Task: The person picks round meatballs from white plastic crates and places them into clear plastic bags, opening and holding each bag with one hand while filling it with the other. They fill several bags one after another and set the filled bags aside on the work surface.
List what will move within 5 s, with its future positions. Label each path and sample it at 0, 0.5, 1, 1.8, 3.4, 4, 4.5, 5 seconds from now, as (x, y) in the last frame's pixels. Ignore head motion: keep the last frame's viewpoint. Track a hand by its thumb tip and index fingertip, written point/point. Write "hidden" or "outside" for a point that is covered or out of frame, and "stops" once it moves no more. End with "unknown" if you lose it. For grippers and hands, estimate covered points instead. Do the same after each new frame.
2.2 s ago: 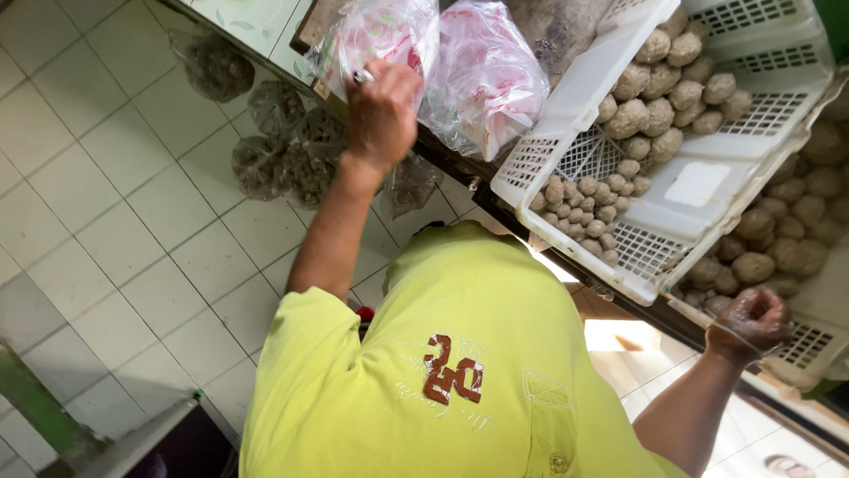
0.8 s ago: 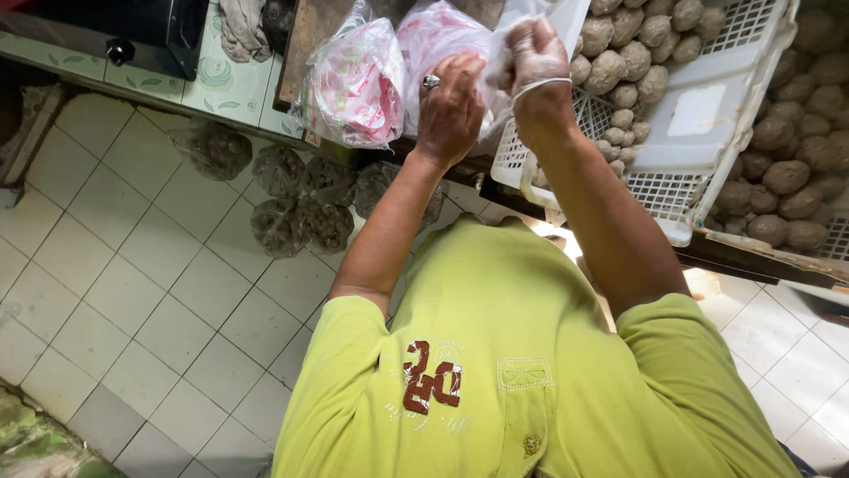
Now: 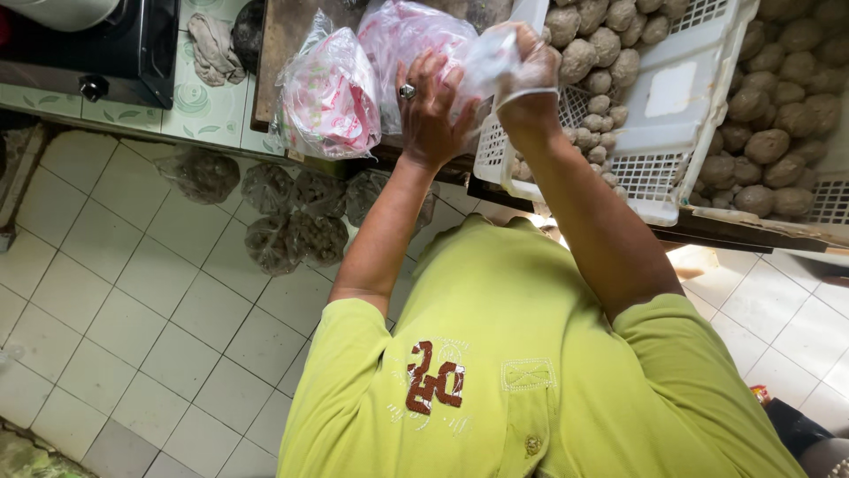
clear plastic bag with red print: (488, 64) (570, 135) (621, 219) (571, 261) (537, 282) (542, 300) (629, 221) (572, 144)
left hand: (480, 90)/(465, 59) (441, 87)/(437, 22) (605, 259)/(588, 195) (582, 274)/(593, 271) (507, 308)/(489, 297) (523, 336)/(488, 316) (630, 267)/(596, 234) (604, 133)/(589, 109)
right hand: (499, 55)/(495, 34) (755, 138)/(781, 103) (684, 184)/(696, 179) (630, 253)/(690, 194) (723, 38)/outside unknown

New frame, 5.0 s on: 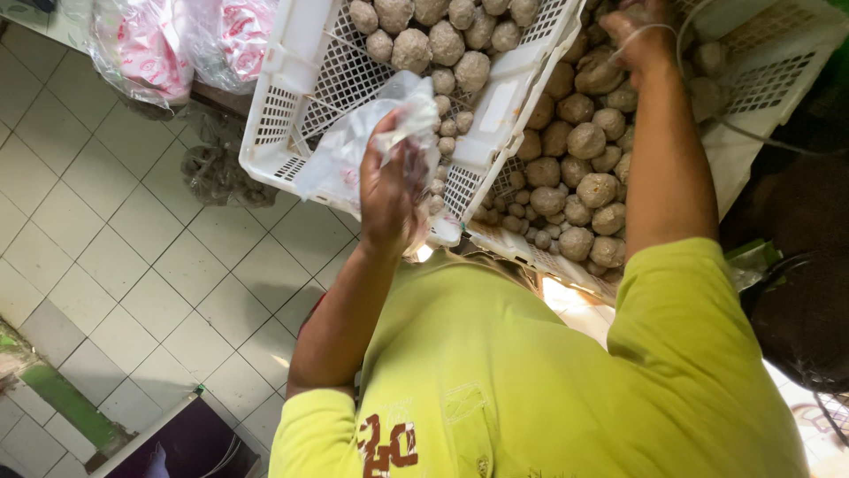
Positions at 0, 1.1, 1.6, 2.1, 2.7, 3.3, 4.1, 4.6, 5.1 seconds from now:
clear plastic bag with red print: (371, 143) (399, 88) (425, 101) (417, 104) (417, 101) (419, 94) (414, 103) (417, 116) (412, 108)
handful of small meatballs: hidden hidden hidden hidden hidden (644, 59) (403, 102) (411, 103) (402, 103)
left hand: (401, 139)/(403, 110) (356, 150)/(347, 115) (368, 174)/(357, 148) (366, 174)/(357, 149) (374, 176)/(361, 162) (399, 174)/(383, 139) (386, 183)/(346, 141) (384, 184)/(343, 147) (409, 179)/(372, 130)
right hand: (592, 11)/outside (596, 35)/(593, 30) (589, 16)/outside (593, 25)/(602, 11) (584, 23)/(593, 12) (641, 58)/(633, 27) (626, 14)/(626, 25) (601, 4)/(602, 8) (445, 147)/(442, 117)

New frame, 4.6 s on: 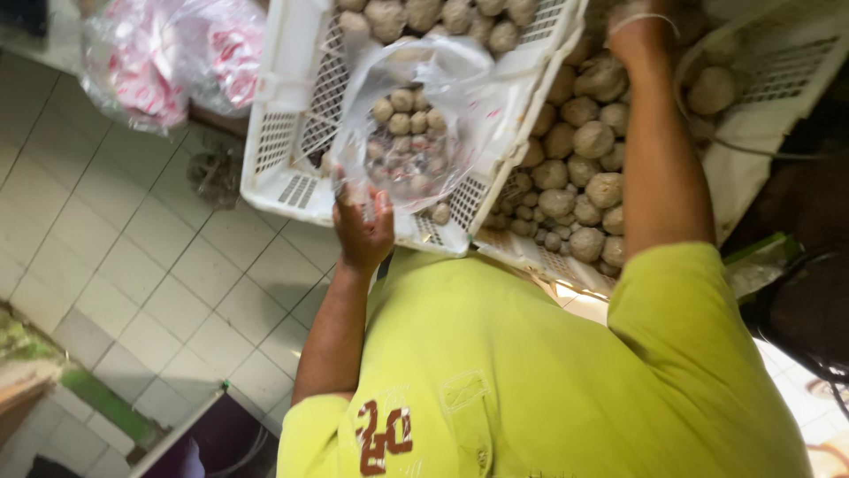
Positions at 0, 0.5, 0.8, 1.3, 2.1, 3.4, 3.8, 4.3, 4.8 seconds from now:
clear plastic bag with red print: (411, 126) (406, 121) (404, 147) (404, 148) (402, 156) (409, 141) (403, 136) (404, 157) (408, 161)
handful of small meatballs: (405, 113) (395, 117) (400, 130) (393, 131) hidden hidden hidden hidden hidden
handful of small meatballs: hidden hidden hidden hidden hidden (546, 222) (450, 191) hidden hidden
left hand: (383, 196)/(338, 165) (408, 191)/(366, 147) (406, 205)/(370, 161) (401, 205)/(359, 166) (396, 205)/(352, 176) (418, 215)/(385, 175) (415, 220)/(379, 181) (405, 225)/(363, 188) (398, 227)/(353, 189)
right hand: outside (441, 161)/(437, 130) (558, 162)/(562, 148) (510, 213)/(509, 194) (488, 232)/(481, 208) (531, 202)/(516, 208) (466, 169)/(430, 182) (582, 163)/(577, 155) (561, 237)/(571, 219)

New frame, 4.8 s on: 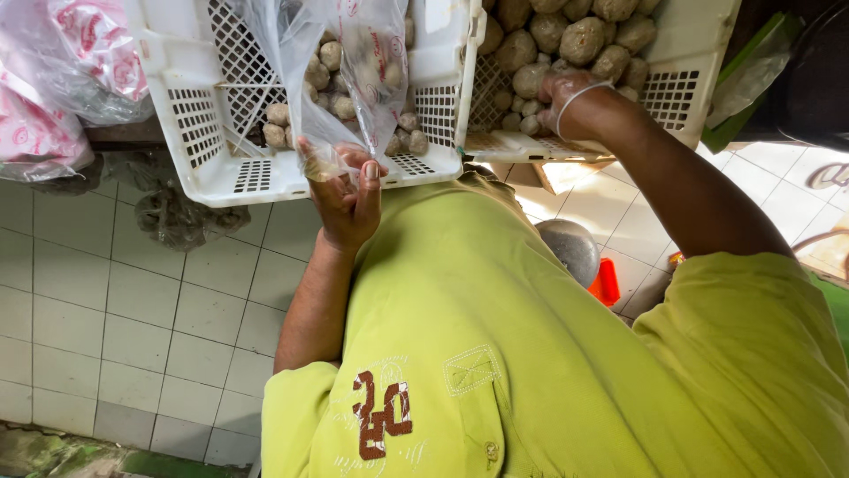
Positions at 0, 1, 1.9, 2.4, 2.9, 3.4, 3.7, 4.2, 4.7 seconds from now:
clear plastic bag with red print: (348, 82) (339, 79) (343, 77) (332, 67) (339, 70) (340, 81) (346, 60) (329, 49) (322, 44)
handful of small meatballs: hidden hidden hidden hidden (489, 112) (486, 110) (494, 103) (536, 62) (352, 83)
left hand: (370, 167)/(301, 138) (362, 174)/(286, 152) (370, 168)/(299, 142) (375, 157)/(312, 126) (374, 151)/(307, 126) (369, 150)/(300, 126) (387, 153)/(325, 115) (378, 153)/(314, 112) (380, 158)/(327, 117)
right hand: (541, 116)/(544, 94) (572, 49)/(564, 8) (512, 124)/(519, 76) (464, 113)/(463, 84) (481, 105)/(446, 87) (468, 77)/(448, 102) (482, 68)/(454, 98) (561, 7)/(511, 39) (388, 53)/(372, 48)

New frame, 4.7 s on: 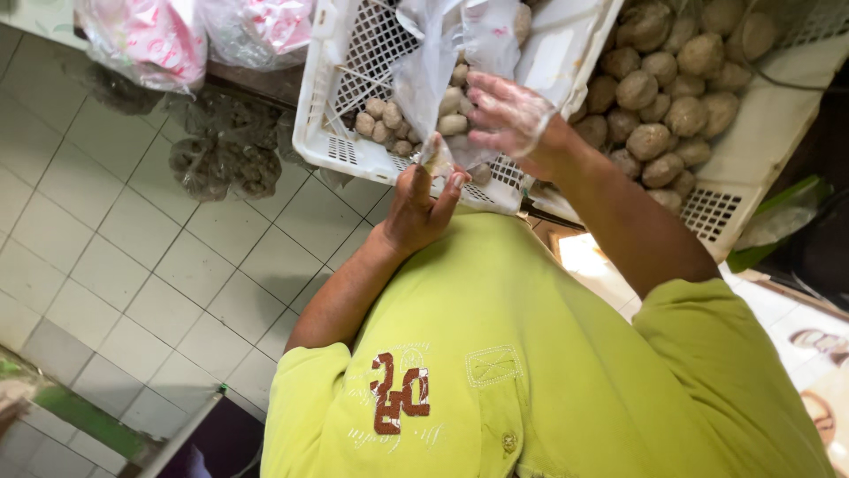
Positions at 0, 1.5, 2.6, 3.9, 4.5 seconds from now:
clear plastic bag with red print: (454, 73) (458, 100) (457, 99) (457, 94) (457, 74)
left hand: (457, 180)/(436, 130) (434, 193)/(405, 147) (427, 193)/(394, 145) (437, 177)/(405, 131) (443, 163)/(408, 112)
right hand: (496, 99)/(483, 90) (589, 207)/(592, 185) (613, 240)/(613, 221) (513, 174)/(505, 155) (541, 182)/(523, 156)

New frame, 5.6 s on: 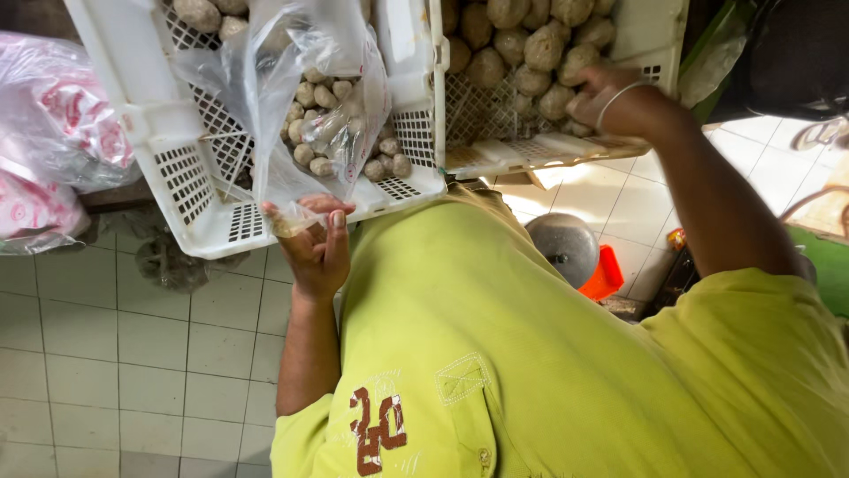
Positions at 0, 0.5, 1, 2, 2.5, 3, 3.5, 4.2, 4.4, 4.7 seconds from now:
clear plastic bag with red print: (312, 113) (315, 116) (314, 102) (311, 101) (310, 97) (315, 98) (302, 96) (308, 103) (317, 108) (319, 109)
left hand: (338, 219)/(264, 202) (334, 222)/(262, 206) (333, 222)/(262, 209) (330, 217)/(258, 206) (333, 216)/(259, 202) (342, 209)/(273, 191) (345, 208)/(271, 186) (354, 207)/(294, 191) (348, 215)/(277, 209) (344, 223)/(271, 214)
right hand: (572, 100)/(578, 77) (525, 134)/(522, 119) (535, 116)/(526, 106) (561, 88)/(559, 75) (548, 102)/(552, 78) (543, 99)/(547, 66) (537, 92)/(520, 60) (340, 156)/(308, 123) (506, 77)/(494, 62) (604, 119)/(588, 92)

